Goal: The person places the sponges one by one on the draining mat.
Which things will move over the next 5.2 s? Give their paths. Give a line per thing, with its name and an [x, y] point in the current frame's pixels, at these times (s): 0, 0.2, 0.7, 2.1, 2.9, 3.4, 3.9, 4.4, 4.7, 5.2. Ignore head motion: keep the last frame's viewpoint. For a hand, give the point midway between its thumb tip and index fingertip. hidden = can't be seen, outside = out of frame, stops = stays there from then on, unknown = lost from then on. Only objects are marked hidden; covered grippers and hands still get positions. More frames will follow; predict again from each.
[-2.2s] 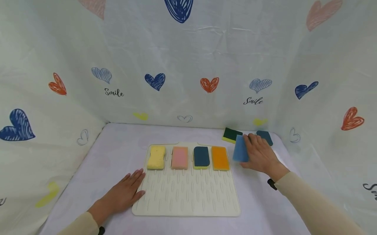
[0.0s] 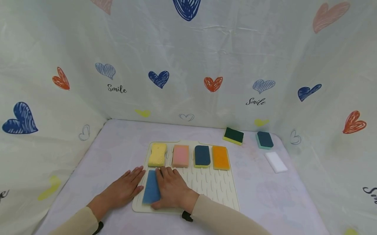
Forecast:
right hand: [150, 188] [149, 189] [149, 189] [228, 159] [282, 161] [280, 159] [277, 162] [277, 161] [276, 160] [273, 161]

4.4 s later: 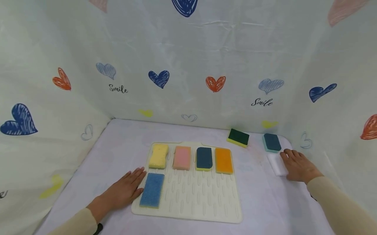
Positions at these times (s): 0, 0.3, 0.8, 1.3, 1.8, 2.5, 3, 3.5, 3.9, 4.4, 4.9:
white foam sponge: [279, 164] [279, 164] [278, 163] [277, 164] [276, 165] [267, 163] [255, 160] [235, 160] [221, 163] [203, 173] [184, 188]
right hand: [285, 166] [283, 165] [281, 165] [280, 167] [279, 168] [270, 167] [257, 162] [235, 162] [221, 164] [202, 176] [182, 190]

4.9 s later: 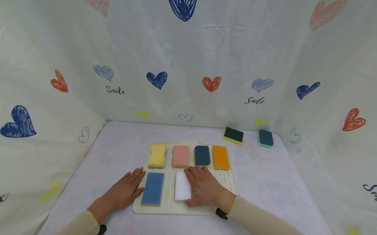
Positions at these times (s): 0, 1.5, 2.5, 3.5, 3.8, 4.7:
white foam sponge: [184, 185] [178, 189] stops
right hand: [183, 187] [177, 191] [222, 147] [225, 139] [226, 141] [237, 134]

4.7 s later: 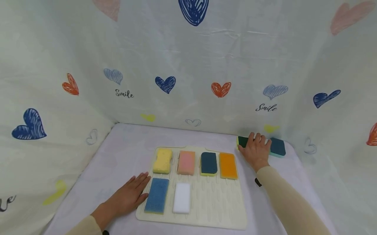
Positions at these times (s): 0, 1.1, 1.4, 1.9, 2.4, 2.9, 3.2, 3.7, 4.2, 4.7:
dark green and yellow sponge: [247, 143] [246, 144] [246, 144] [250, 147] [251, 147] [251, 144] [251, 141] [250, 139] [243, 142] [229, 156]
right hand: [246, 141] [248, 144] [248, 144] [249, 145] [251, 145] [251, 146] [250, 143] [249, 142] [242, 145] [228, 158]

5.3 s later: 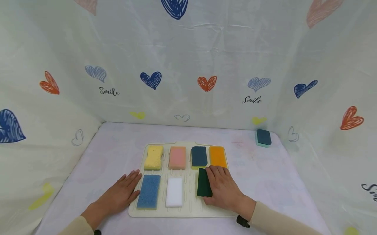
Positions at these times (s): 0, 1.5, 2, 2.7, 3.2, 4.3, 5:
dark green and yellow sponge: [206, 183] [201, 190] stops
right hand: [202, 184] [196, 191] [218, 162] [262, 142] [269, 139] [263, 139] [263, 138]

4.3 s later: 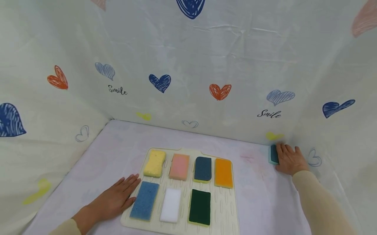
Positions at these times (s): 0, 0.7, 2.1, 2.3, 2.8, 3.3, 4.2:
teal sponge with aqua base: [277, 155] [277, 156] [267, 167] [261, 173] [241, 202] [231, 216] [229, 215]
right hand: [279, 156] [278, 155] [267, 164] [260, 172] [236, 199] [224, 212] [222, 212]

